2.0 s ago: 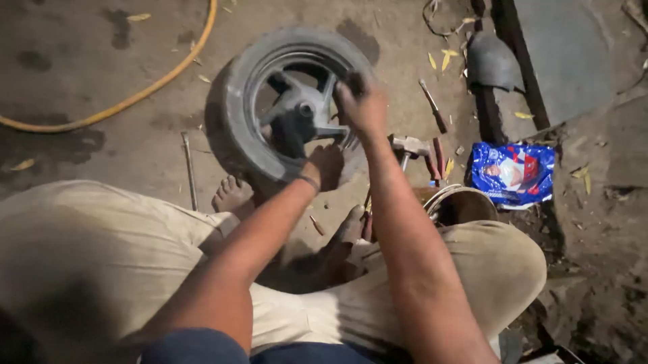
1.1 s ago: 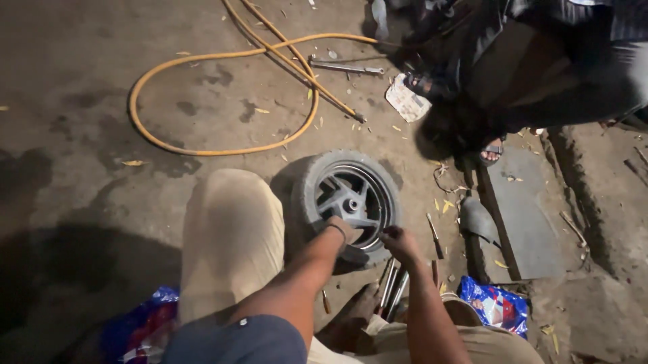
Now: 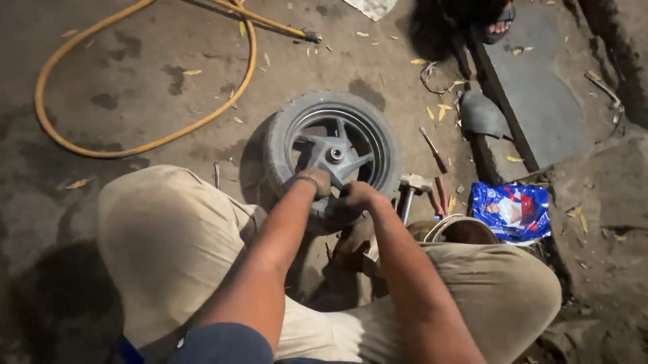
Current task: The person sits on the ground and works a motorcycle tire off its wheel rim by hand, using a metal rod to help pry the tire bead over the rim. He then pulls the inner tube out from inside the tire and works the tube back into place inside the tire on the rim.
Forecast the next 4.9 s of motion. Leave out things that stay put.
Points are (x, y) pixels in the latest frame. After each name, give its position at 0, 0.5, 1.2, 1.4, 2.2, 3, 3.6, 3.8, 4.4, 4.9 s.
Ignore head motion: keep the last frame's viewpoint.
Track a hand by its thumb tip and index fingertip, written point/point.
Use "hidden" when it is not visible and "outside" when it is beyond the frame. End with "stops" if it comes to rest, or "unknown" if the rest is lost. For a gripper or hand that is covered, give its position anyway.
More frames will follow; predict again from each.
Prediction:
motorcycle wheel with tire: (333, 160) (333, 158) (332, 156) (331, 155) (329, 157) (331, 155) (328, 159) (328, 160) (314, 133) (368, 121)
left hand: (332, 193)/(327, 185) (319, 202)/(321, 201) (323, 191)/(325, 188) (322, 194)/(321, 189) (318, 194)/(324, 191) (324, 189)/(319, 191) (326, 178)/(320, 177) (328, 177)/(322, 176) (247, 90)/(247, 92) (345, 88)/(354, 89)
right hand: (334, 204)/(338, 194) (317, 213)/(323, 200) (321, 213)/(328, 206) (319, 207)/(329, 203) (318, 214)/(323, 201) (315, 226)/(329, 209) (327, 180)/(333, 174) (321, 185)/(325, 182) (319, 115)/(319, 128) (367, 113)/(369, 115)

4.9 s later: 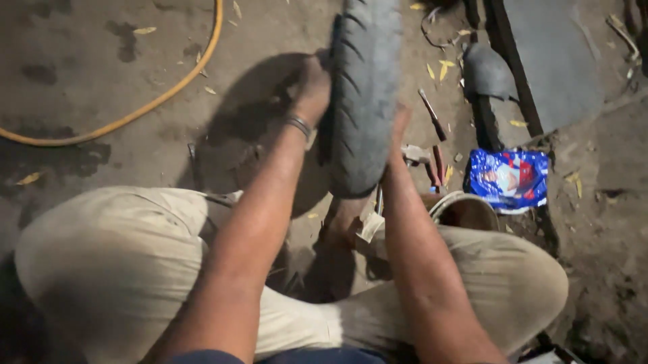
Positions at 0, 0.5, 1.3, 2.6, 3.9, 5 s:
motorcycle wheel with tire: (362, 93) (383, 102) (414, 129) (396, 150) (291, 152) (358, 133)
left hand: (335, 53)/(345, 52) (358, 64)/(363, 35) (427, 119)/(420, 122) (407, 134)/(403, 129) (233, 117)/(237, 119) (331, 109)/(330, 114)
right hand: (362, 84)/(364, 84) (381, 98)/(378, 106) (403, 102)/(403, 106) (396, 134)/(395, 136) (340, 134)/(337, 110) (376, 130)/(381, 144)

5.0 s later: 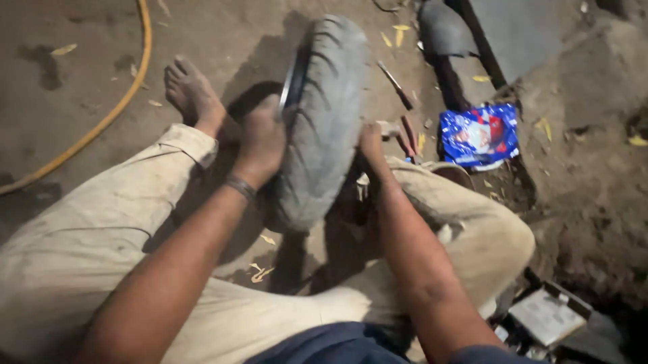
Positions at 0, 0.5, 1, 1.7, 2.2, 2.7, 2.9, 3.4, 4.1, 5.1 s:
motorcycle wheel with tire: (320, 121) (300, 180) (316, 116) (348, 132) (327, 142) (267, 166) (276, 137) (324, 156) (286, 101) (294, 100)
black rubber inner tube: hidden hidden hidden hidden hidden (367, 147) (372, 135) (389, 112) (361, 118) (363, 97)
left hand: (284, 105)/(284, 110) (281, 119)/(285, 135) (285, 107)/(300, 112) (336, 149)/(328, 156) (321, 163)/(308, 166) (206, 80)/(202, 74) (225, 99)/(237, 101) (301, 152)/(302, 155) (260, 159)/(265, 149) (247, 73)/(265, 76)
right hand: (340, 113)/(348, 126) (344, 101)/(331, 93) (338, 111)/(339, 99) (352, 108)/(355, 95) (369, 99)/(365, 83) (306, 130)/(293, 152) (311, 138)/(296, 148) (351, 76)/(358, 76) (305, 228)/(302, 184) (320, 134)/(323, 106)

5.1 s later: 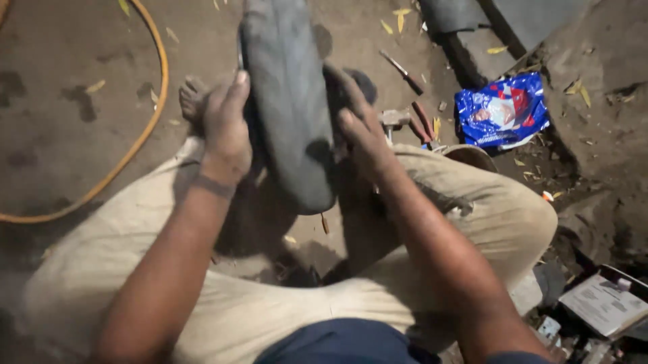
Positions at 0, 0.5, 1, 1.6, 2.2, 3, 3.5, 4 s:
motorcycle wheel with tire: (289, 101) (306, 96) (334, 102) (288, 80) (329, 113) (246, 106) (269, 138) (250, 103)
black rubber inner tube: (356, 89) hidden hidden (357, 93) (360, 109) (364, 133) hidden hidden
left hand: (238, 83)/(258, 83) (279, 129)/(288, 123) (322, 147)/(320, 137) (280, 111)/(292, 102) (317, 148)/(319, 141) (234, 120)/(243, 107) (243, 163)/(234, 160) (192, 86)/(188, 90)
right hand: (319, 131)/(322, 103) (344, 92)/(333, 85) (316, 89)/(313, 82) (316, 78)/(310, 86) (324, 118)/(322, 123) (282, 181)/(315, 111) (273, 149)/(293, 96) (411, 78)/(429, 73)

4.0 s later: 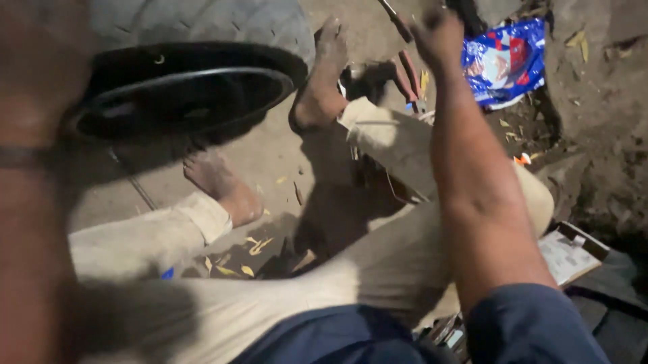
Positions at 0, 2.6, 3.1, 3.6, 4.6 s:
motorcycle wheel with tire: (192, 63) (138, 81) (151, 81) (159, 80) (180, 78)
long screwdriver with dark red handle: (396, 20) (233, 63) (196, 81) (218, 99) (249, 93)
left hand: (97, 39)/(93, 44) (137, 58)/(119, 10) unknown
right hand: (401, 21)/(422, 16) (221, 89)/(228, 82) (194, 104)/(204, 94) (217, 124)/(230, 114) (258, 120)/(270, 108)

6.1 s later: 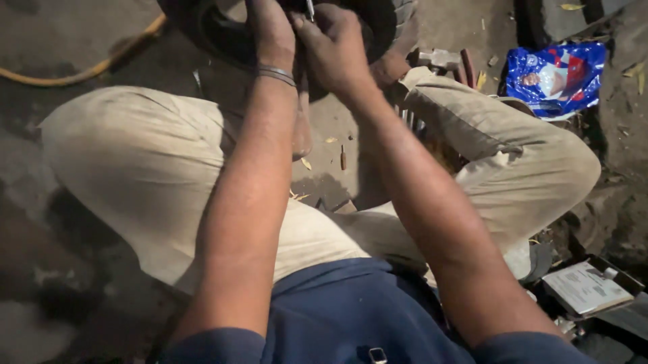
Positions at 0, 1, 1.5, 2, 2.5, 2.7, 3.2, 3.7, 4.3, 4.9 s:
motorcycle wheel with tire: (289, 30) outside outside outside (312, 1) (333, 30) (320, 23) (344, 34) (369, 31) (347, 33)
long screwdriver with dark red handle: (312, 14) (408, 55) (377, 21) (356, 7) (418, 32) (439, 40) stops
left hand: outside outside outside outside outside outside (284, 11)/(286, 7) (315, 39)/(319, 37) (346, 28)/(340, 32) (322, 18)/(314, 7)
right hand: (297, 16)/(301, 19) (402, 75)/(407, 60) (381, 35)/(387, 37) (364, 29)/(374, 16) (452, 41)/(464, 22) (410, 40)/(406, 33) (361, 25)/(345, 30) (355, 53)/(350, 49) (377, 38)/(368, 31) (395, 27)/(377, 34)

